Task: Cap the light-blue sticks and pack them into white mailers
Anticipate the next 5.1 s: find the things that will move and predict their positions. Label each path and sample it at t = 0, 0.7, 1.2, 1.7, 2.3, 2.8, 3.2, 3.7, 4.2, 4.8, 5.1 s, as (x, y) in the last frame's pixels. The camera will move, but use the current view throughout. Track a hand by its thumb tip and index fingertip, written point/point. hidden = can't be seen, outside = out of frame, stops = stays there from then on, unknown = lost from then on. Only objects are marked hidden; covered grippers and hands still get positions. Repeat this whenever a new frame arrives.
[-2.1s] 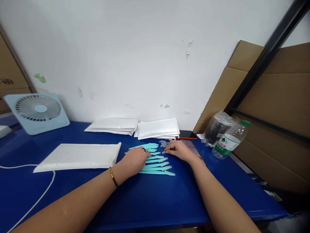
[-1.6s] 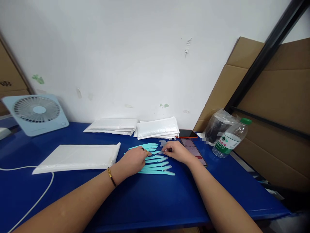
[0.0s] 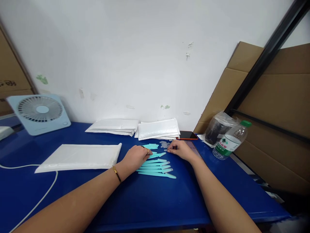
left hand: (150, 155)/(152, 156) (149, 157)/(152, 155) (151, 154)/(153, 153) (145, 158)/(151, 158) (153, 161)/(155, 153) (156, 164)/(157, 154) (157, 169)/(159, 156) (157, 167)/(156, 152) (158, 168)/(157, 154) (156, 164)/(155, 149) (157, 168)/(157, 152)
right hand: (169, 150)/(169, 150) (167, 155)/(165, 155) (166, 149)/(163, 149) (166, 151)/(165, 151) (177, 143)/(172, 141) (171, 148)/(169, 147) (166, 152)/(165, 149) (166, 147)/(164, 147) (165, 150)/(163, 150) (165, 145)/(163, 142) (166, 147)/(166, 149)

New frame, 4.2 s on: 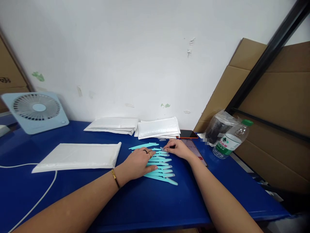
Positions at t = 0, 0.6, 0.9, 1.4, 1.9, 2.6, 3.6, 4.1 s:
left hand: (158, 168)/(157, 153) (156, 163)/(155, 148) (157, 167)/(157, 151) (157, 169)/(157, 150) (157, 173)/(157, 149) (156, 167)/(154, 145) (157, 172)/(157, 148) (157, 173)/(157, 148)
right hand: (165, 149)/(163, 148) (165, 144)/(163, 141) (166, 146)/(166, 147) (165, 148)/(163, 148) (167, 151)/(166, 150) (165, 144)/(162, 141) (164, 146)/(164, 146) (163, 146)/(163, 147)

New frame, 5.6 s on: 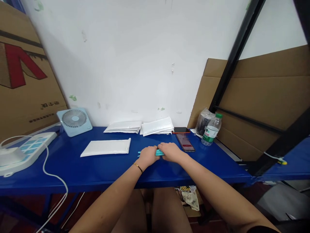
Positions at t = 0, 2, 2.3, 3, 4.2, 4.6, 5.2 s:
white padded mailer: (107, 148) (107, 148) (107, 148) (107, 148) (122, 147) (120, 147) (126, 148)
bunch of light-blue sticks: (157, 153) (157, 164) (167, 170) (157, 159) (155, 143) (153, 147) (151, 147)
left hand: (158, 157)/(156, 153) (151, 171)/(149, 167) (157, 169)/(157, 167) (129, 161)/(133, 135) (136, 149)/(141, 140) (138, 155)/(144, 139) (117, 156)/(120, 139)

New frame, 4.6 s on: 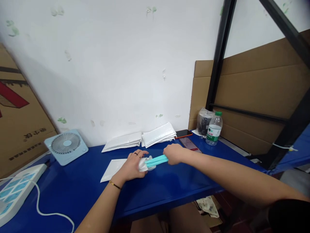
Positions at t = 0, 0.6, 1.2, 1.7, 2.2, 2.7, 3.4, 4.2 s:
white padded mailer: (124, 168) (130, 166) (132, 162) (132, 161) (151, 159) (148, 156) (146, 154) (158, 141)
bunch of light-blue sticks: (159, 160) (157, 159) (157, 152) (158, 153) (156, 145) (154, 132) (146, 130) hidden
left hand: (145, 174)/(149, 153) (121, 179)/(122, 157) (125, 170)/(126, 154) (125, 167)/(126, 153) (146, 174)/(147, 156) (149, 167)/(151, 157) (147, 166)/(152, 157) (147, 163)/(139, 145)
right hand: (172, 162)/(169, 158) (166, 155)/(164, 155) (166, 145)/(165, 146) (168, 144)/(166, 145) (160, 142)/(157, 142) (163, 138)/(145, 132) (158, 131)/(149, 130) (172, 145)/(166, 145)

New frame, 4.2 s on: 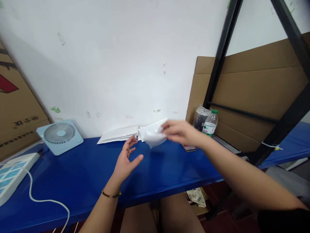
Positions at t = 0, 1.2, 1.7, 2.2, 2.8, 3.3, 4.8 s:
white padded mailer: (154, 135) (172, 151) (128, 125) (121, 130) stops
white padded mailer: (154, 127) (154, 127) (154, 127) (154, 129) (148, 138) (152, 169) (112, 146)
left hand: (142, 155)/(135, 137) (147, 191)/(150, 181) (147, 190)/(151, 188) unknown
right hand: (168, 139)/(162, 139) (186, 152)/(180, 148) (135, 109)/(138, 110) (159, 119)/(164, 117) (161, 142)/(157, 142) (175, 183)/(173, 193) (160, 140)/(162, 146)

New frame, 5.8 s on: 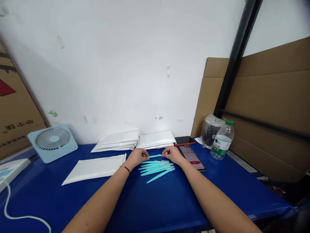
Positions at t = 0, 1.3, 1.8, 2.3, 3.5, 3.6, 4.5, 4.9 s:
left hand: (150, 159)/(148, 158) (146, 156)/(146, 157) (146, 155)/(146, 157) (153, 161)/(151, 162) (147, 158)/(146, 158) (150, 159)/(149, 159) (153, 165)/(151, 164) (149, 158)/(148, 160)
right hand: (163, 156)/(163, 156) (165, 154)/(165, 154) (164, 154)/(165, 154) (165, 159)/(165, 159) (168, 155)/(168, 154) (167, 156)/(167, 155) (167, 162)/(166, 159) (166, 157)/(167, 158)

